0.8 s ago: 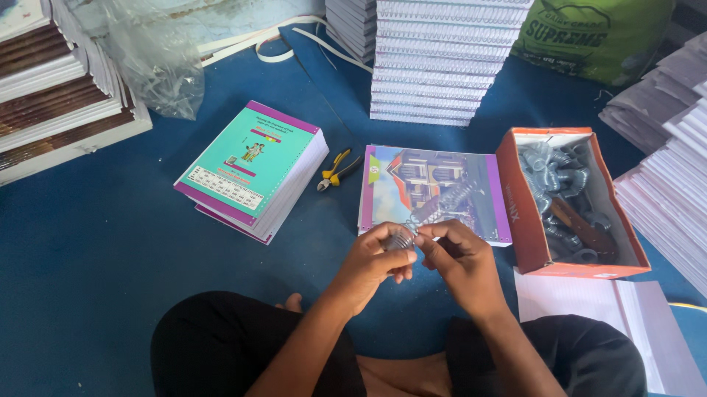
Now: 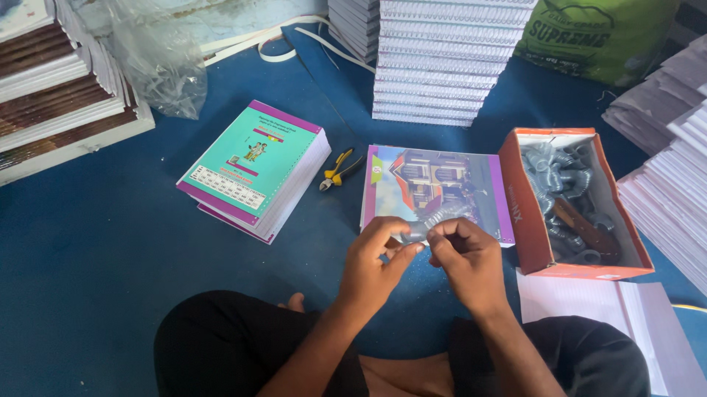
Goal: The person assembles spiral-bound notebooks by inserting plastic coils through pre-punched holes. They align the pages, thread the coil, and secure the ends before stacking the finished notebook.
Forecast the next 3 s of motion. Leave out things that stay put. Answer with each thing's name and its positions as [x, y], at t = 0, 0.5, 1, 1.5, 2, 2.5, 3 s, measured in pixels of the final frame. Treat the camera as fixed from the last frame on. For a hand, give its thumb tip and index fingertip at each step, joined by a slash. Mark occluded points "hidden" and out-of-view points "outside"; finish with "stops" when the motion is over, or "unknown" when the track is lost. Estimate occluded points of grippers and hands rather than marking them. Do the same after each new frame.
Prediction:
clear plastic spiral coil: [429, 225] [436, 224] [424, 199] [401, 177] [399, 189] [391, 194] [407, 190]
left hand: [419, 248]/[408, 231] [408, 239]/[419, 235] [327, 197]/[335, 201] [186, 181]/[198, 185] [144, 221]/[145, 211] [114, 223]/[119, 210] [316, 185]/[327, 187]
right hand: [433, 235]/[430, 238] [459, 221]/[451, 224] [537, 198]/[511, 205] [578, 186]/[574, 188] [608, 185]/[605, 186] [637, 191]/[637, 199] [505, 191]/[492, 192]

